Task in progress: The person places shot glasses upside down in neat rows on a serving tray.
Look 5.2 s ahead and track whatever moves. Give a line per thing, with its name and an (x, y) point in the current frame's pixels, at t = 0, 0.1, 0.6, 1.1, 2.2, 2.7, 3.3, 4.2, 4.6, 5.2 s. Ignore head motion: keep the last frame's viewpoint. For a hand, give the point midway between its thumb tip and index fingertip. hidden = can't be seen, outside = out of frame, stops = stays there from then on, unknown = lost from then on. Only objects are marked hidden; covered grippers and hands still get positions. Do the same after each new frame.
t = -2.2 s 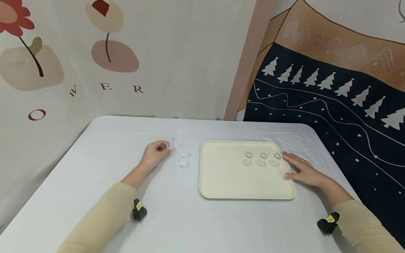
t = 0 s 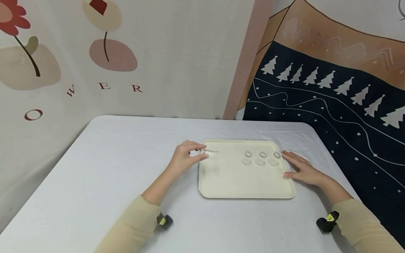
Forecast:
clear shot glass: (211, 152) (212, 156) (222, 155) (231, 156) (234, 157) stops
left hand: (201, 152) (204, 152) (220, 150) (230, 151) (232, 151) (225, 150) (200, 150) (173, 155) (175, 160) (177, 162)

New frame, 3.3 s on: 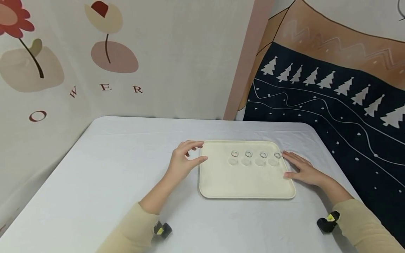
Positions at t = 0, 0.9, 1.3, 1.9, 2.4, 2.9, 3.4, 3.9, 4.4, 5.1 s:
clear shot glass: (184, 160) (184, 160) (184, 160) (182, 159) (182, 159) (185, 157) (190, 158) (209, 153) (218, 155) (221, 158)
left hand: (200, 151) (173, 155) (175, 160) (178, 162) (177, 163) (180, 161) (187, 157) (203, 149) (214, 150) (219, 154)

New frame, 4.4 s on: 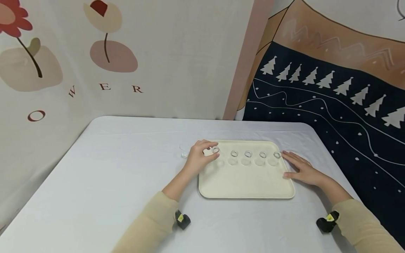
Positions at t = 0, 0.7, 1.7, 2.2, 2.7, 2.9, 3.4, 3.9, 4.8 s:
clear shot glass: (185, 150) (185, 150) (185, 150) (185, 150) (184, 150) (184, 150) (184, 149) (188, 147) (204, 152)
left hand: (213, 149) (218, 153) (200, 145) (179, 143) (179, 150) (178, 151) (180, 152) (182, 150) (197, 149)

